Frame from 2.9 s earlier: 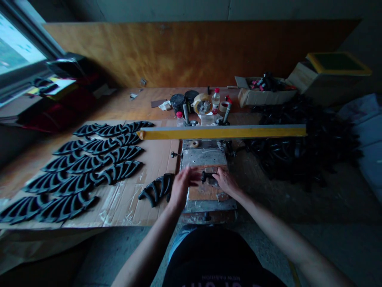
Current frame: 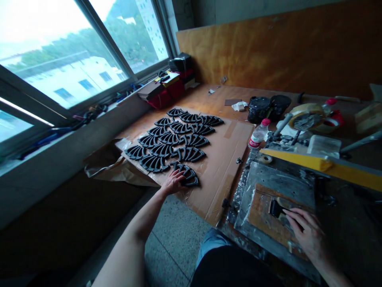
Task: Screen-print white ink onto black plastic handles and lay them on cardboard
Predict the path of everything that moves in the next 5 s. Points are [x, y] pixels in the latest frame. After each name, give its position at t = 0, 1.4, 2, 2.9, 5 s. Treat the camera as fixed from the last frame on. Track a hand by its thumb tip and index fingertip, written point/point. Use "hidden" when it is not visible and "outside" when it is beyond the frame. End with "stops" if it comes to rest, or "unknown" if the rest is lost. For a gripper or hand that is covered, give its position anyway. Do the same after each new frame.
aluminium screen-printing frame with yellow edge: [322, 163] [312, 217] [283, 211] [334, 188] [376, 182]
small ink-covered squeegee: [324, 147] [324, 147] [296, 228] [333, 154] [333, 154]
fan-shaped bunch of black plastic handles: [186, 174] [196, 184] stops
black plastic handle: [281, 210] hidden hidden [295, 218] hidden
left hand: [185, 188]/[185, 178] [267, 183]/[266, 183] [251, 200]/[245, 190] [281, 163]/[279, 164] unknown

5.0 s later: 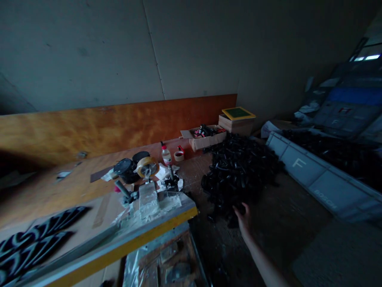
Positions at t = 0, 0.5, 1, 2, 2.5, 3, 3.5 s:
aluminium screen-printing frame with yellow edge: [140, 223] [140, 223] [140, 223] [137, 285] [149, 281] [147, 286] [138, 246]
small ink-covered squeegee: [148, 196] [148, 196] [148, 196] [148, 196] [151, 267] outside [148, 229]
black plastic handle: [239, 210] [233, 231] [179, 259] hidden hidden hidden outside
right hand: [236, 206]/[241, 202] [232, 212]/[229, 211] [200, 245]/[193, 237] [186, 234]/[186, 238] [163, 263]/[162, 265] outside [182, 217]/[185, 216]

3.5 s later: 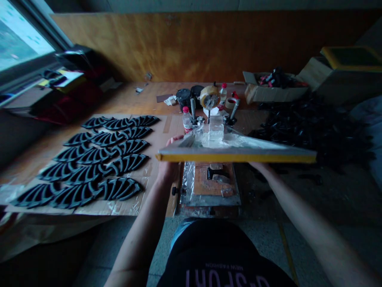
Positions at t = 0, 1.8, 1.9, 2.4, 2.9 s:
aluminium screen-printing frame with yellow edge: [222, 147] [218, 172] [217, 173] [213, 172] [214, 173]
small ink-covered squeegee: [215, 130] [215, 130] [215, 130] [213, 173] [215, 178]
left hand: [175, 139]/[182, 138] [181, 166]/[186, 165] [183, 170]/[187, 166] [189, 177]/[187, 170] [190, 176]/[187, 170]

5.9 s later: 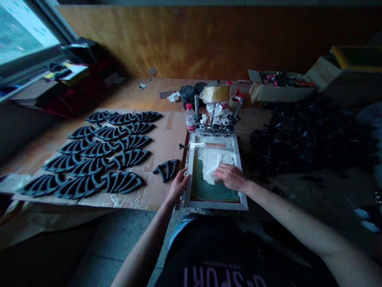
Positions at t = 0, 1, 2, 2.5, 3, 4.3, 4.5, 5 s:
aluminium screen-printing frame with yellow edge: [215, 170] [226, 141] [235, 126] [235, 126] [220, 168] [219, 170] [222, 156] [239, 127]
small ink-covered squeegee: [215, 175] [227, 135] stops
black plastic handle: hidden [218, 171] hidden hidden [154, 176] stops
black plastic handle: hidden hidden [254, 164] [213, 171] hidden hidden hidden [206, 167]
left hand: [190, 175]/[188, 169] [173, 132]/[185, 136] unknown

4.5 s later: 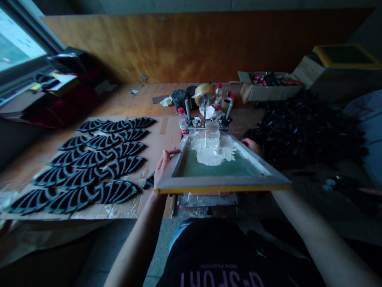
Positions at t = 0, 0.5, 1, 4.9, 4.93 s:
aluminium screen-printing frame with yellow edge: [216, 158] [220, 128] stops
black plastic handle: hidden [200, 170] [143, 196] hidden hidden
left hand: [166, 152]/[179, 153] [195, 175]/[201, 180] [147, 193]/[152, 200] [171, 183]/[169, 179] [171, 183]/[169, 179]
right hand: [238, 144]/[237, 146] [205, 174]/[207, 175] [195, 187]/[193, 187] [227, 171]/[221, 170] [225, 172]/[218, 170]

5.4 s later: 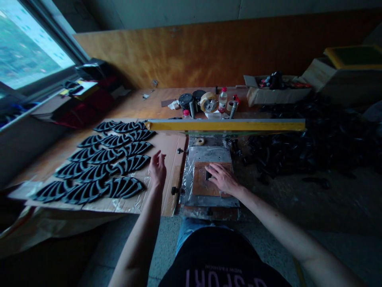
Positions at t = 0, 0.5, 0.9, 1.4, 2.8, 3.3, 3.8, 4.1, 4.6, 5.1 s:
aluminium screen-printing frame with yellow edge: [221, 125] [215, 172] [211, 172] [211, 173] [217, 127] [217, 127] [214, 172] [212, 172] [212, 173] [213, 168]
small ink-covered squeegee: [214, 116] [214, 116] [211, 164] [212, 182] [213, 120] [213, 120] [213, 120] [211, 152] [211, 174] [213, 142]
black plastic handle: [210, 173] hidden hidden hidden hidden [172, 164] [172, 164] [172, 164] [172, 164] hidden
black plastic handle: hidden hidden hidden hidden [261, 157] [213, 174] hidden hidden hidden hidden
right hand: [210, 180]/[206, 171] [239, 154]/[237, 150] [214, 167]/[212, 168] [214, 182]/[211, 182] [259, 158]/[258, 155] [218, 174]/[212, 173] [240, 163]/[237, 163] [213, 156]/[212, 149] [217, 175]/[212, 176] [231, 135]/[231, 127]

